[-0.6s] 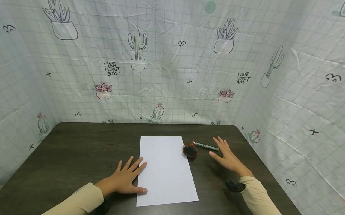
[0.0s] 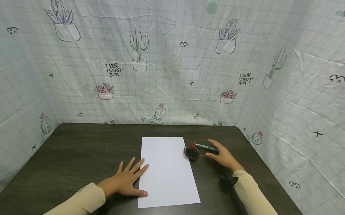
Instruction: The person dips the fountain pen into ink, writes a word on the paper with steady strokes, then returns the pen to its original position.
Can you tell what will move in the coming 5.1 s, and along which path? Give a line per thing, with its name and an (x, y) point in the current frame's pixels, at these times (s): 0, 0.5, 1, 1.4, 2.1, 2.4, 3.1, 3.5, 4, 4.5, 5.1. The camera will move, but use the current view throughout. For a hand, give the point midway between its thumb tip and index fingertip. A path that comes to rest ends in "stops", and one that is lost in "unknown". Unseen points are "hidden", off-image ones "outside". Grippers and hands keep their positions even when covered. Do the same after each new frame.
pale green fountain pen: (208, 148) (207, 147) (206, 146) (206, 147) (207, 143) (206, 144) (210, 146) (209, 146) (210, 146) (215, 141) (217, 143)

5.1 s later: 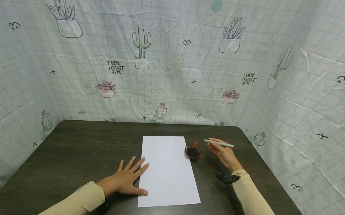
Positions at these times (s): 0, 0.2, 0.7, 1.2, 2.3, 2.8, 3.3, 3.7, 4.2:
pale green fountain pen: (219, 143) (219, 144) (219, 144) (218, 144) (209, 146) (203, 146) (203, 144) (207, 146) (206, 148)
right hand: (215, 141) (214, 142) (214, 143) (212, 143) (204, 150) (200, 151) (201, 148) (204, 149) (204, 153)

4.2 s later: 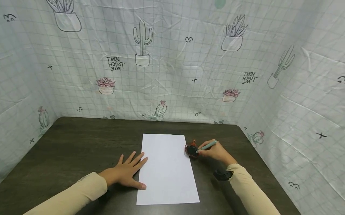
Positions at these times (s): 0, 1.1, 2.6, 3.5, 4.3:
pale green fountain pen: (206, 146) (207, 145) (204, 145) (204, 144) (198, 139)
right hand: (204, 151) (204, 149) (201, 150) (201, 149) (193, 141)

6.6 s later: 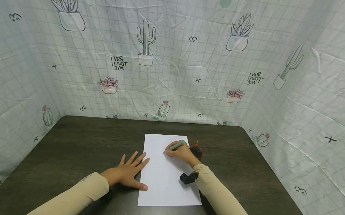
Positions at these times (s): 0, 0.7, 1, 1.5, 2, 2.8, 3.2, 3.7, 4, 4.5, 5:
pale green fountain pen: (174, 146) (177, 147) (179, 146) (181, 146) (183, 146) (185, 146) (186, 146) (185, 144) (181, 144) stops
right hand: (171, 151) (175, 151) (177, 150) (179, 150) (182, 151) (185, 150) (186, 151) (182, 146) (179, 146) stops

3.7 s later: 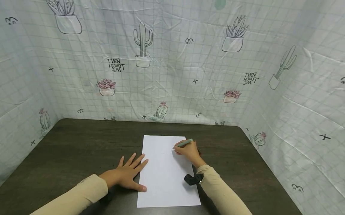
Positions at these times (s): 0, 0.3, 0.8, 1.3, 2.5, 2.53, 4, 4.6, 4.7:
pale green fountain pen: (183, 145) (179, 145) (178, 146) (178, 147) (179, 154) (179, 154) (175, 163) (184, 155) (183, 155)
right hand: (181, 147) (177, 146) (177, 147) (177, 148) (177, 155) (177, 155) (173, 165) (178, 156) (178, 155)

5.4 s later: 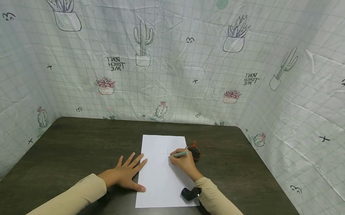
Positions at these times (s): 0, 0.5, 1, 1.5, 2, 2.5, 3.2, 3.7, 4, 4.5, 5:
pale green fountain pen: (179, 155) (179, 155) (181, 159) (185, 162) (187, 164) (189, 164) (192, 157) (205, 148) (215, 145) (233, 147) (230, 151)
right hand: (177, 156) (177, 157) (180, 160) (182, 164) (184, 165) (186, 164) (187, 157) (199, 145) (209, 141) (225, 141) (226, 144)

